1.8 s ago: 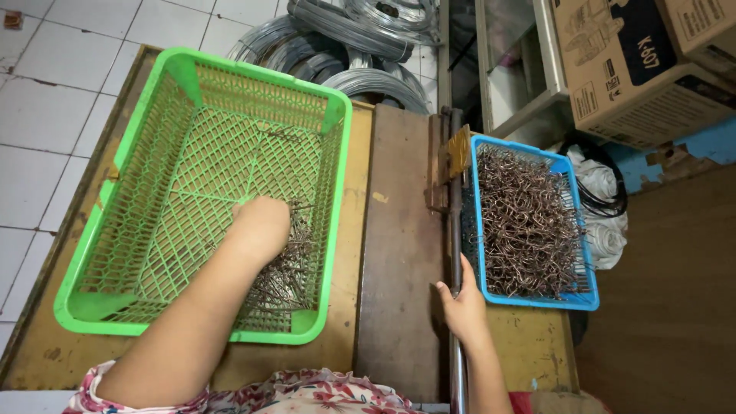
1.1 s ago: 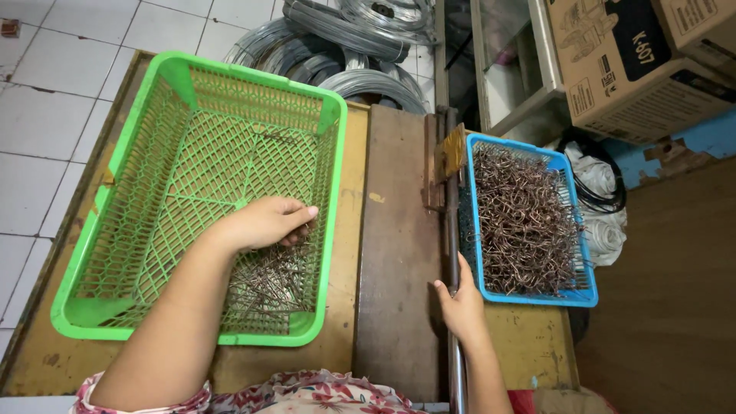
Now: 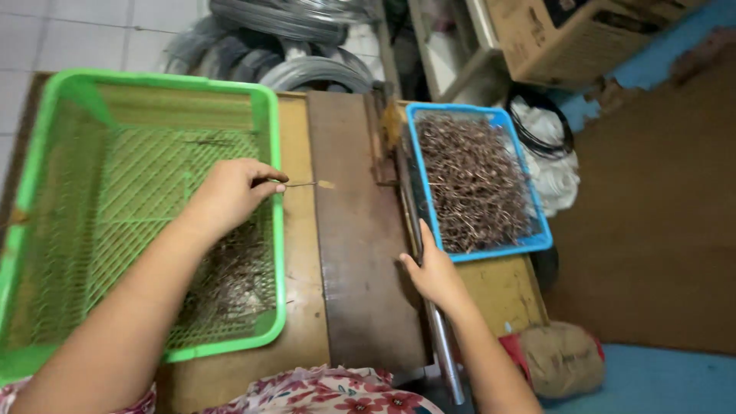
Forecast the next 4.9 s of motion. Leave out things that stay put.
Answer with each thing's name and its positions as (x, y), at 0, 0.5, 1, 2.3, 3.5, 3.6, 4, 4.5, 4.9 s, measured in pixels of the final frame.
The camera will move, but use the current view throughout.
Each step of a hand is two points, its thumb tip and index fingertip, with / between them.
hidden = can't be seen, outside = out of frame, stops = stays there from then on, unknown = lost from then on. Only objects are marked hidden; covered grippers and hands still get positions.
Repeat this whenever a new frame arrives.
long metal press lever: (415, 236) (437, 231) (431, 231) (426, 237) (419, 234) (419, 234) (417, 239) (416, 233) (416, 230)
small bunch of copper wire hooks: (293, 184) (368, 154) (386, 152) (393, 151) hidden hidden hidden hidden hidden
left hand: (277, 191)/(280, 181) (356, 162)/(360, 154) (380, 159)/(384, 152) (462, 210)/(470, 183) (465, 228)/(469, 197) (465, 229)/(469, 198) (464, 233)/(481, 193) (459, 233)/(474, 191) (442, 207)/(448, 176)
right hand: (403, 257)/(421, 222) (423, 260)/(441, 220) (421, 259)/(437, 222) (420, 261)/(430, 236) (413, 261)/(426, 250) (412, 262)/(426, 251) (410, 265)/(422, 258) (409, 262)/(420, 254) (408, 260)/(424, 238)

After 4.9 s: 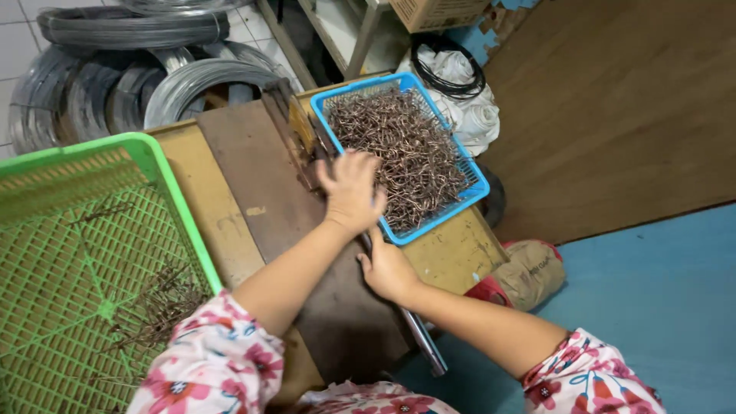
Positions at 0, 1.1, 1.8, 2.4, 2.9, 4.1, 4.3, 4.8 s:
long metal press lever: (361, 225) (363, 219) (364, 223) (357, 223) (358, 223) (366, 208) stops
small bunch of copper wire hooks: hidden hidden (316, 195) (328, 224) hidden hidden hidden hidden
left hand: (379, 191)/(374, 159) (281, 148)/(290, 149) (299, 219)/(295, 207) (313, 248)/(311, 256) (371, 166)/(342, 110) (203, 292)/(162, 272) (209, 310)/(168, 273) (174, 288)/(170, 260)
right hand: (362, 258)/(371, 229) (370, 262)/(367, 215) (370, 263)/(368, 212) (360, 264)/(364, 221) (361, 264)/(365, 221) (369, 243)/(373, 200) (363, 245)/(366, 202) (363, 244)/(366, 203)

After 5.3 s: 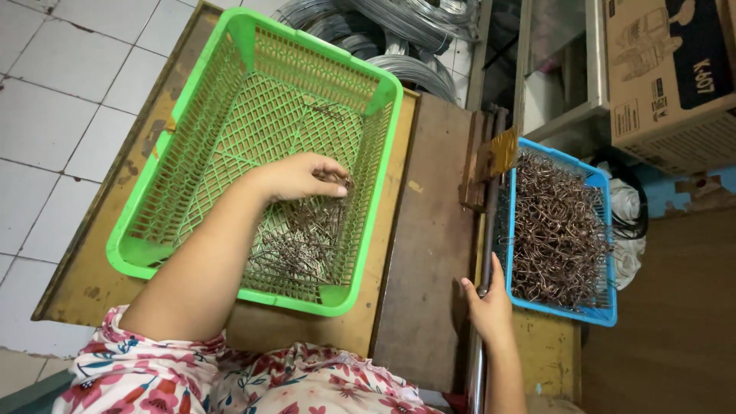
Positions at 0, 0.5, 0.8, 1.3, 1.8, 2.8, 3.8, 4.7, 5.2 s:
long metal press lever: (488, 253) (486, 256) (487, 253) (486, 256) (479, 259) (506, 268) (503, 260) (492, 263) (488, 254)
small bunch of copper wire hooks: (343, 179) (350, 177) (351, 166) (351, 166) (419, 192) (457, 170) (479, 175) (495, 178) hidden
left hand: (340, 194)/(347, 178) (350, 185)/(353, 184) (352, 178)/(357, 171) (352, 178)/(365, 162) (402, 205)/(414, 186) (443, 173)/(444, 161) (468, 178)/(469, 166) (544, 287)/(550, 257) (538, 292)/(542, 260)
right hand: (466, 284)/(495, 256) (464, 285)/(493, 257) (466, 284)/(494, 255) (466, 284)/(494, 256) (459, 287)/(489, 256) (484, 293)/(510, 260) (485, 289)/(507, 256) (467, 282)/(479, 288) (469, 278)/(471, 292)

